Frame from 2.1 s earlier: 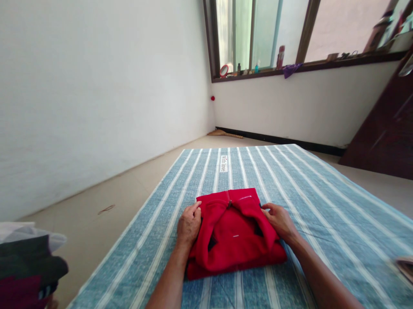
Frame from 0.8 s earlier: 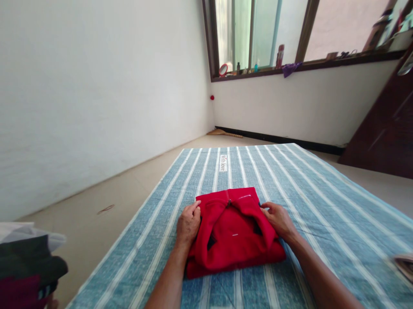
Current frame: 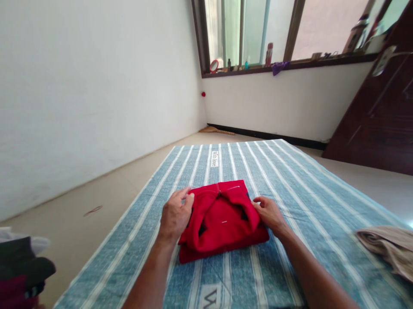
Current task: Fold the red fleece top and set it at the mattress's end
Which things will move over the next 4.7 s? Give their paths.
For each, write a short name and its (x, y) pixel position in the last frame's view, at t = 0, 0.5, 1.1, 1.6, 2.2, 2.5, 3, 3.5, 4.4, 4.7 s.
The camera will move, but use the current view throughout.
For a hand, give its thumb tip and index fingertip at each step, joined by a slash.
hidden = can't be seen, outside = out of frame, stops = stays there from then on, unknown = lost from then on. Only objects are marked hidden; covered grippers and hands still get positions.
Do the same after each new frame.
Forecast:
red fleece top: (222, 221) (219, 216) (219, 214) (220, 213) (220, 213) (219, 212) (220, 213) (220, 213) (218, 218) (219, 218)
left hand: (192, 195)/(193, 188) (247, 219)/(245, 220) (246, 227)/(254, 221) (246, 230)/(254, 223) (239, 235)/(254, 221) (235, 233)/(254, 221) (236, 235)/(254, 225) (242, 239)/(256, 227) (235, 250)/(244, 227) (236, 258)/(247, 229)
right hand: (251, 202)/(251, 203) (257, 205)/(253, 206) (262, 207)/(255, 203) (261, 206)/(254, 206) (261, 206)/(255, 205) (261, 206)/(255, 206) (260, 207)/(256, 204) (259, 208)/(255, 205) (256, 213)/(253, 210) (255, 213)/(252, 212)

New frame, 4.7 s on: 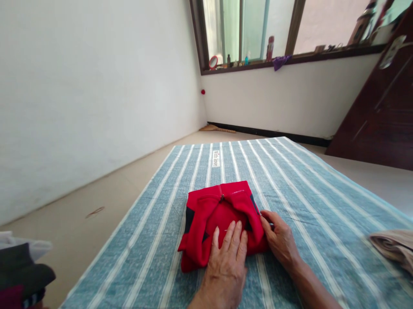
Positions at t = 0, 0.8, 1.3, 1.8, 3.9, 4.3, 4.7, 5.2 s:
red fleece top: (223, 222) (224, 225) (225, 224) (226, 224) (217, 202) (230, 173) (265, 144) (279, 138)
left hand: (242, 266)/(253, 235) (244, 289)/(245, 274) (217, 271)/(223, 262) (221, 252)/(228, 252) unknown
right hand: (260, 217)/(257, 215) (260, 218)/(258, 216) (261, 218)/(259, 216) (260, 216)/(258, 214) (240, 209)/(240, 207) (256, 185)/(250, 181) (276, 154)/(277, 155) (283, 148)/(287, 149)

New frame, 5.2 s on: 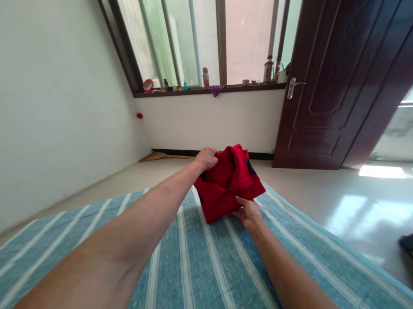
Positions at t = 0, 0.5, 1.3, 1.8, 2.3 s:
red fleece top: (228, 182) (234, 186) (232, 186) (231, 186) (235, 191)
left hand: (217, 162)/(220, 161) (222, 169)/(224, 166) (219, 197)/(215, 195) (217, 201)/(213, 196) (205, 276)/(209, 262)
right hand: (235, 197)/(241, 194) (235, 188)/(241, 189) (240, 188)/(241, 190) (236, 191)/(239, 184) (233, 200)/(241, 191)

